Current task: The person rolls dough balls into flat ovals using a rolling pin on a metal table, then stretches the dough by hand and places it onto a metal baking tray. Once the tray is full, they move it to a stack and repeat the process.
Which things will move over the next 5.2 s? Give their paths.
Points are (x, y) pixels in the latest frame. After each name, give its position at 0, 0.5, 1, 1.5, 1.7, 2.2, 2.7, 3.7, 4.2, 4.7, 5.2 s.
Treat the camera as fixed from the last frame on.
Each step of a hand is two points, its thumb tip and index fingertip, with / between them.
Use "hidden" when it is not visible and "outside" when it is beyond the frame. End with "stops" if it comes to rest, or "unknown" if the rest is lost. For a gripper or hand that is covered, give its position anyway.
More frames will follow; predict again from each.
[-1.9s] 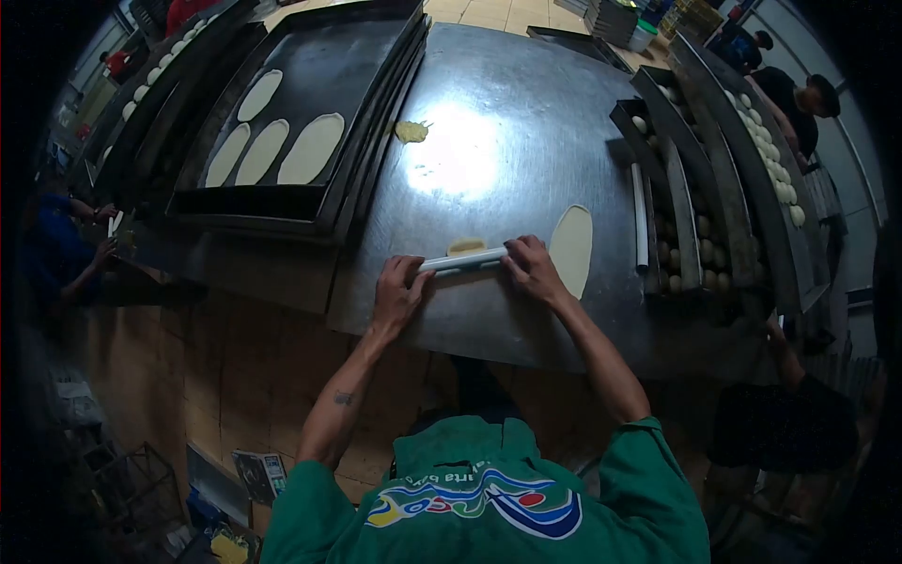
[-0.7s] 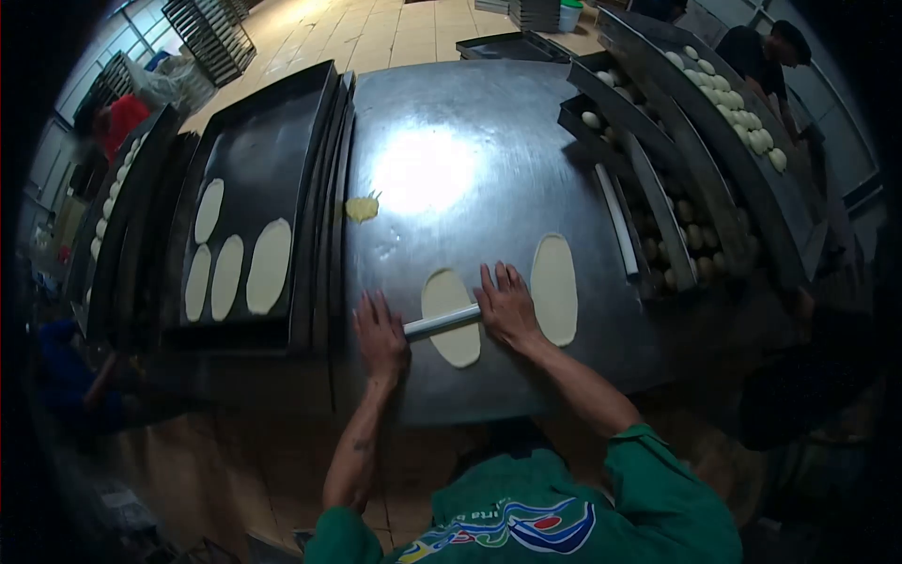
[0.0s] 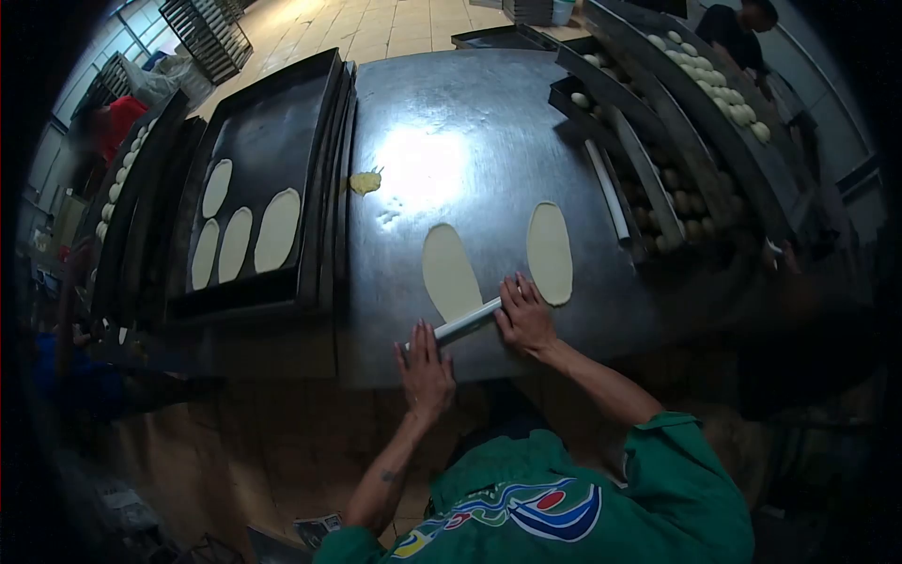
white rolling pin: (462, 323) (381, 288) (350, 296) stops
pale dough piece: (550, 252) (550, 252) (550, 252) (554, 256) (567, 246) (305, 166) (187, 155) (249, 178) stops
pale dough piece: (451, 275) (450, 274) (450, 274) (450, 274) (450, 274) (450, 274) (450, 274) (450, 274) (450, 274) (456, 281) (295, 209)
left hand: (447, 349)/(423, 321) (412, 332)/(395, 313) (541, 215)/(533, 199) (556, 210)/(550, 208) (565, 215)/(558, 213) (292, 115)/(303, 127) (193, 132)/(200, 135) (225, 153)/(227, 149) (425, 285)/(422, 262) (435, 241)/(429, 236) (272, 162)/(273, 151)
right hand: (497, 310)/(504, 280) (472, 388)/(472, 369) (557, 211)/(558, 197) (567, 210)/(562, 205) (586, 207)/(579, 205) (312, 110)/(313, 110) (192, 130)/(199, 128) (259, 129)/(277, 130) (460, 217)/(456, 208) (449, 227)/(446, 224) (286, 145)/(289, 141)

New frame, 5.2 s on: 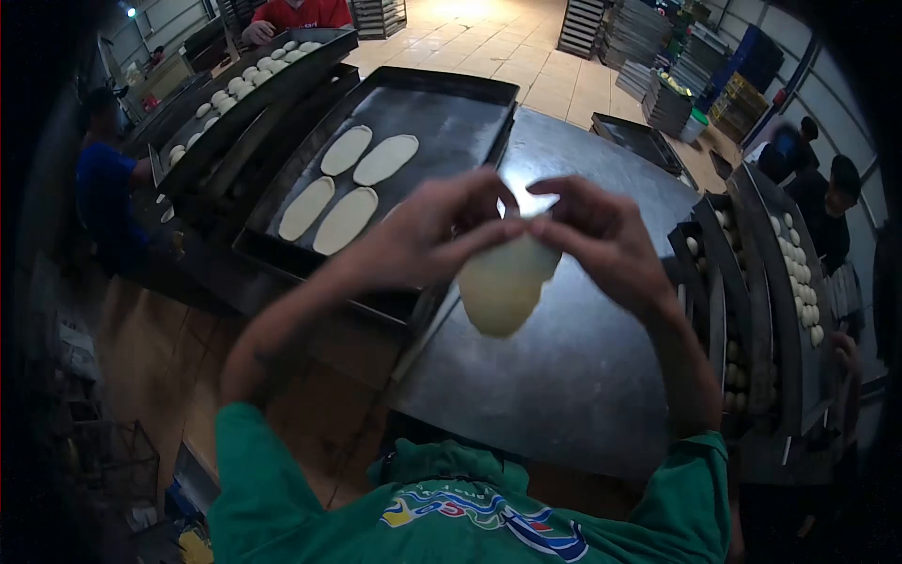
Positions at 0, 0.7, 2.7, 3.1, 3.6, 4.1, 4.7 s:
white rolling pin: (426, 333) (426, 333) (426, 333) (457, 336) (602, 417) (619, 404) (610, 377)
pale dough piece: (505, 282) (422, 130) (438, 170) stops
pale dough piece: hidden hidden (825, 346) (831, 359) (623, 368) (605, 377) (611, 375)
left hand: (514, 231)/(509, 213) (421, 99)/(425, 101) unknown
right hand: (539, 228)/(531, 217) (433, 97)/(438, 103) unknown

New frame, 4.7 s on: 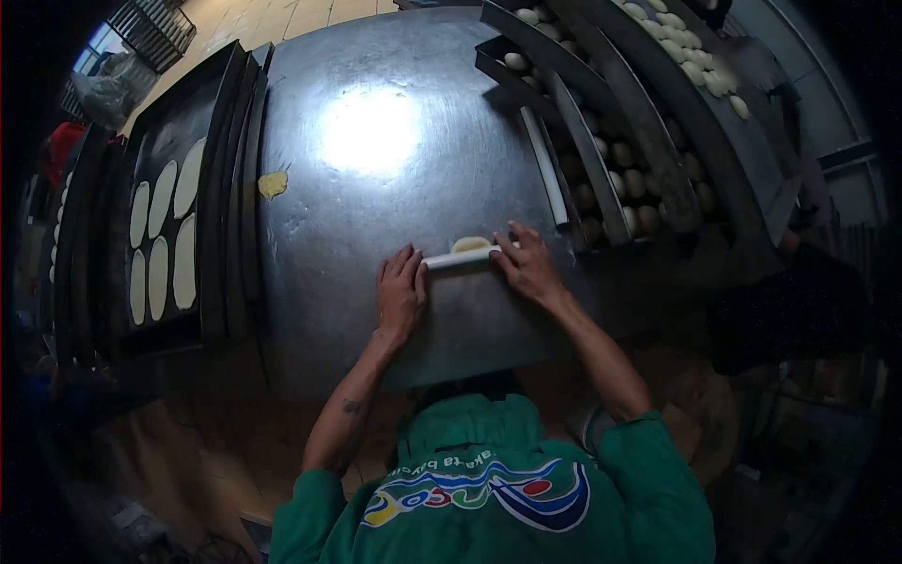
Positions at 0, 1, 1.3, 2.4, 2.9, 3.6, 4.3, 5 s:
white rolling pin: (459, 258) (489, 302) (464, 217) (382, 333) (404, 327) (377, 329) (374, 323) (347, 255)
pale dough piece: hidden hidden hidden hidden (652, 72) (431, 137) (372, 294) (369, 281)
left hand: (425, 266)/(420, 248) (442, 336)/(443, 305) (415, 174)/(404, 156) (410, 351)/(405, 346) (422, 363)/(420, 360) (353, 357)/(345, 342) (345, 302)/(324, 297) (294, 232)/(268, 221)
right hand: (495, 258)/(497, 239) (517, 302)/(530, 271) (506, 178)/(520, 164) (794, 164)/(795, 148) (668, 76)/(669, 71) (413, 177)/(412, 143) (364, 291)/(372, 220) (369, 205)/(379, 182)

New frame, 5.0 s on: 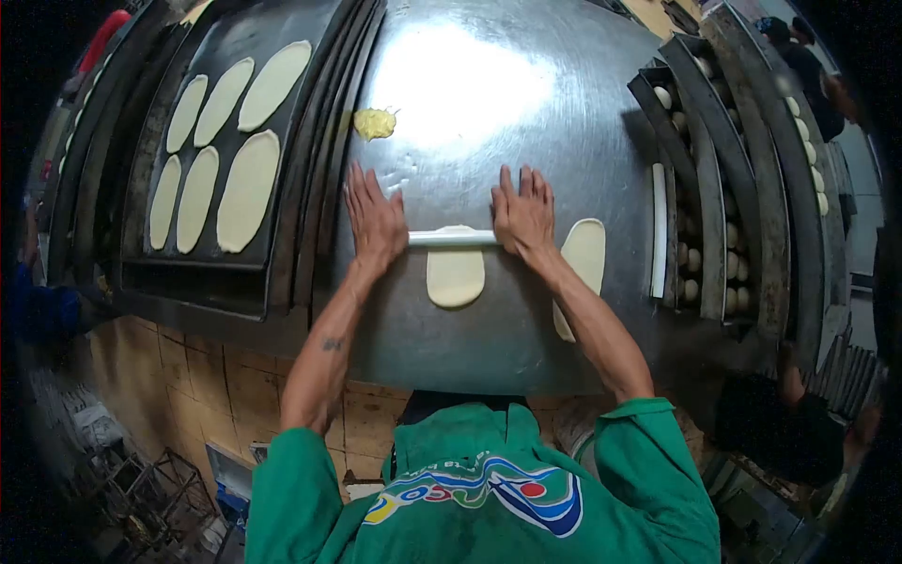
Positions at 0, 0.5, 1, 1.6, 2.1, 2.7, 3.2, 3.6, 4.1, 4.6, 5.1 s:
white rolling pin: (451, 238) (462, 339) (454, 224) (460, 352) (335, 271) (330, 278) stops
pale dough piece: (582, 268) (582, 268) (582, 268) (582, 268) (582, 268) (574, 290) (603, 305) (589, 268) outside outside (317, 8)
pale dough piece: (455, 268) (457, 281) stops
left hand: (396, 193)/(364, 168) (422, 363)/(412, 333) (391, 162)/(367, 148) (433, 390)/(420, 356) (386, 315)/(378, 296) (597, 239)/(593, 229) (625, 279)/(614, 267) (700, 169)/(649, 142) outside outside outside
right hand: (497, 194)/(511, 170) (500, 330)/(514, 296) (515, 167)/(533, 151) (500, 370)/(511, 345) (528, 389)/(541, 374) (601, 242)/(601, 227) (654, 270)/(650, 264) (769, 208)/(702, 119) outside outside outside

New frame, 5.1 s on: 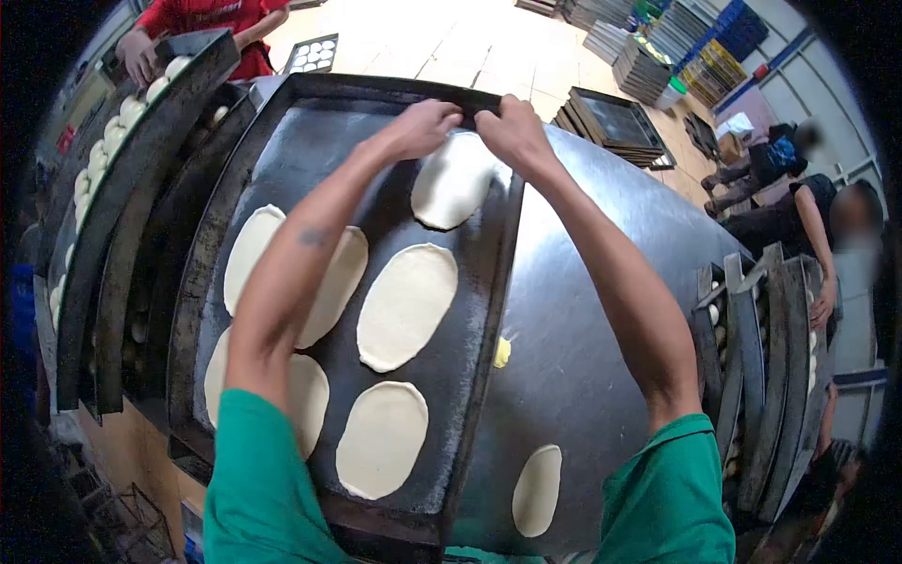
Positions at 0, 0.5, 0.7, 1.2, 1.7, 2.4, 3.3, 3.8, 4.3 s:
pale dough piece: (537, 491) (537, 491) (537, 491) (538, 500) outside (371, 133) (375, 166) stops
left hand: (458, 125)/(458, 115) outside (514, 551)/(512, 540) (548, 484)/(543, 477) outside (376, 82)/(377, 84) (373, 224)/(367, 219) unknown
right hand: (488, 122)/(498, 123) (584, 418)/(585, 403) (560, 465)/(563, 449) (568, 475)/(563, 468) outside (390, 70)/(391, 80) (661, 340)/(667, 314) unknown

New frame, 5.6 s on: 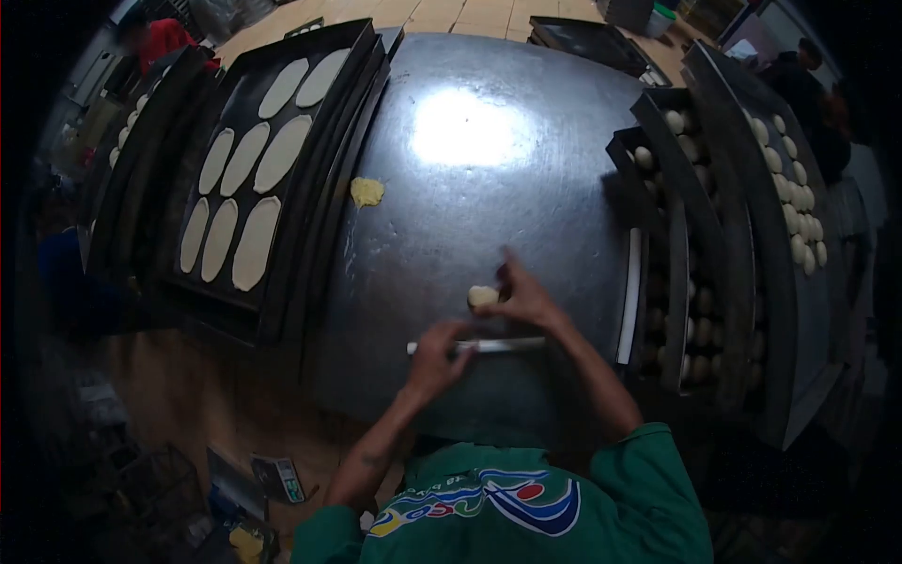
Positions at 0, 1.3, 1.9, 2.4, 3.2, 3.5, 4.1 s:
white rolling pin: (479, 345) (481, 277) (480, 296) (478, 298) (327, 310) stops
pale dough piece: (483, 298) (485, 279) (484, 302) (488, 295) (483, 304) (483, 304) (465, 354)
left hand: (473, 344)/(469, 325) (445, 231)/(437, 205) (435, 272)/(431, 249) (453, 272)/(446, 241) (388, 325)/(374, 302) (479, 250)/(473, 231) (442, 334)/(438, 321)
right hand: (480, 310)/(497, 259) (519, 235)/(538, 214) (526, 279)/(543, 256) (522, 269)/(546, 248) (498, 372)/(508, 356) (499, 246)/(503, 226) (472, 324)/(470, 314)

